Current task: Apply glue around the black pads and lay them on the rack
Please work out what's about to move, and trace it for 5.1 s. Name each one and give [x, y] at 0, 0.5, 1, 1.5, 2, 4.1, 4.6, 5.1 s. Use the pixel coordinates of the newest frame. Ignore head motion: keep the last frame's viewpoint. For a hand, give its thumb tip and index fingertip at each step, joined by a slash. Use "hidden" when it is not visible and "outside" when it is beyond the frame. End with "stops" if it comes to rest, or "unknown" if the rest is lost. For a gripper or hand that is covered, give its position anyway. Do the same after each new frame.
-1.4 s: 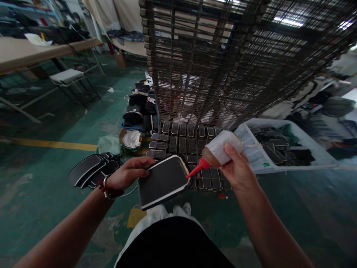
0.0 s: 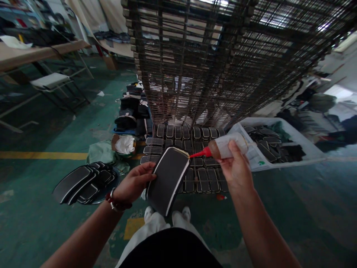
glue bottle with red nozzle: [225, 147] [222, 150] [214, 158] [209, 166] [210, 165] hidden hidden [199, 153]
black pad with white trim: [168, 180] [170, 181] [166, 182] [163, 178] [160, 170] [154, 157] [152, 159] [142, 172]
left hand: [158, 176]/[158, 168] [162, 173]/[161, 166] [163, 169]/[162, 163] [158, 165]/[158, 161] [151, 162]/[154, 156] [131, 177]/[147, 174] [143, 180]/[146, 170] [137, 184]/[141, 168]
right hand: [231, 141]/[229, 141] [228, 144]/[227, 144] [218, 153]/[218, 152] [211, 166]/[212, 156] [213, 167]/[214, 155] unknown

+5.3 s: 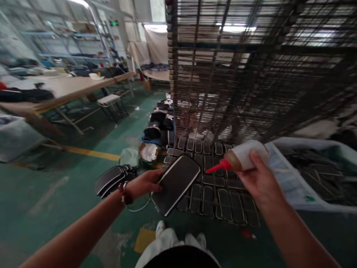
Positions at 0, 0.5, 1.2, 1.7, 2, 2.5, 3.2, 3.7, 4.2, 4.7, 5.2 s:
glue bottle with red nozzle: [244, 157] [245, 162] [248, 167] [248, 169] [244, 172] [236, 179] [234, 194] [232, 189] [240, 162] [242, 167] [264, 176]
black pad with white trim: [176, 185] [182, 190] [186, 191] [189, 189] [190, 188] [189, 189] [186, 188] [185, 187] [191, 189] [205, 187] [227, 188]
left hand: [160, 191]/[170, 169] [165, 190]/[175, 169] [173, 198]/[183, 185] [178, 195]/[186, 183] [181, 191]/[188, 181] [184, 187]/[189, 178] [183, 182]/[186, 175] [182, 182]/[186, 175] [187, 189]/[190, 181] [202, 193]/[203, 183] [225, 192]/[224, 182]
right hand: [249, 151]/[248, 148] [250, 157]/[249, 155] [254, 162]/[252, 161] [253, 163]/[253, 163] [248, 167]/[248, 167] [240, 175]/[241, 174] [236, 197]/[240, 181] [235, 189]/[237, 175] [242, 157]/[244, 156] [246, 164]/[245, 163] [266, 176]/[267, 168]

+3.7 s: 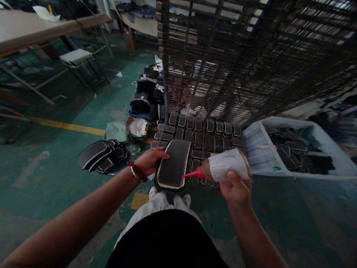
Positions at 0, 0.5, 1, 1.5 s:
glue bottle with red nozzle: [224, 167] [234, 139] [236, 145] [255, 154]
black pad with white trim: [173, 164] [180, 166] [195, 164] [216, 165]
left hand: [170, 159]/[176, 151] [176, 167]/[179, 158] [191, 169]/[192, 160] [214, 168]/[214, 159]
right hand: [228, 168]/[231, 153] [238, 134]/[239, 133] [242, 141]/[239, 141] [258, 153]/[260, 145]

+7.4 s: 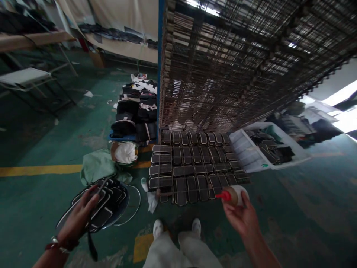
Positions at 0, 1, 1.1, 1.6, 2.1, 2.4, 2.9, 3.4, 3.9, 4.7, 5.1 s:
glue bottle with red nozzle: [233, 196] [303, 174] [306, 175] [310, 179] [311, 185] [308, 187] [302, 178] [296, 183] [292, 195] [291, 198] [286, 193]
black pad with white trim: [94, 212] [266, 234] [268, 236] [267, 241] [262, 233] [255, 225] [248, 211] [242, 209] [230, 207] [214, 187] [209, 183]
left hand: [102, 191]/[99, 186] [257, 219]/[257, 207] [260, 222]/[260, 210] [260, 226]/[260, 215] [254, 219]/[253, 212] [249, 211]/[244, 201] [246, 201]/[233, 191] [240, 195]/[229, 185] [226, 186]/[225, 180] [204, 173]/[206, 169] [197, 178]/[198, 171]
right hand: [237, 191]/[234, 190] [319, 168]/[302, 163] [322, 169]/[303, 165] [326, 175]/[304, 169] [326, 181]/[306, 177] [323, 183]/[304, 178] [314, 174]/[301, 172] [305, 180]/[293, 179] [300, 192]/[292, 189] [299, 199]/[290, 184] [295, 192]/[288, 182]

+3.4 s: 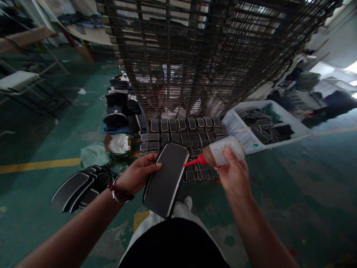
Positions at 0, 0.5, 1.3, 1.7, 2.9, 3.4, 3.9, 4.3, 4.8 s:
glue bottle with red nozzle: [222, 152] [213, 162] [214, 166] [216, 162] [185, 175] [190, 169] [182, 173] [222, 145] [220, 141]
black pad with white trim: [166, 179] [162, 178] [160, 163] [161, 161] [175, 157] [171, 159] [165, 164] [165, 166] [168, 178]
left hand: [165, 166]/[162, 159] [162, 160]/[164, 155] [149, 151]/[153, 147] [147, 157]/[150, 151] [170, 165]/[173, 165] [146, 179]/[148, 175] [160, 163]/[166, 158] [156, 169]/[165, 156] [153, 180]/[166, 167]
right hand: [226, 147]/[224, 148] [217, 159]/[217, 157] [217, 165]/[220, 153] [221, 160]/[222, 152] [193, 169]/[187, 166] [196, 162]/[189, 161] [185, 164]/[181, 163] [229, 140]/[226, 136] [222, 136]/[223, 133]

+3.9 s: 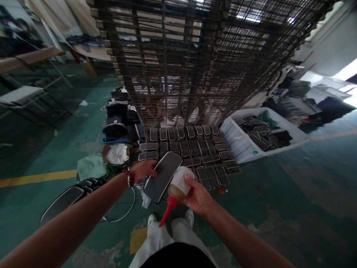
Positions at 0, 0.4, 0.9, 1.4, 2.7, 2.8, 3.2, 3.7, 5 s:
glue bottle with red nozzle: [180, 187] [219, 156] [216, 152] [215, 158] [221, 159] [220, 161] [221, 161] [217, 166] [207, 185]
black pad with white trim: [163, 176] [162, 180] [165, 194] [163, 192] [165, 192] [164, 191] [166, 192] [167, 193] [158, 182]
left hand: [158, 176]/[163, 171] [152, 184]/[161, 168] [149, 196]/[162, 181] [149, 177]/[159, 165] [154, 196]/[163, 184] [153, 196]/[162, 183] [158, 194]/[166, 180] [161, 190]/[167, 176] [153, 173]/[157, 165]
right hand: [183, 177]/[179, 176] [226, 151]/[222, 147] [218, 148]/[219, 144] [219, 153]/[218, 151] [226, 155]/[225, 154] [226, 156]/[224, 156] [227, 155]/[225, 155] [221, 161]/[220, 160] [209, 188]/[212, 172]

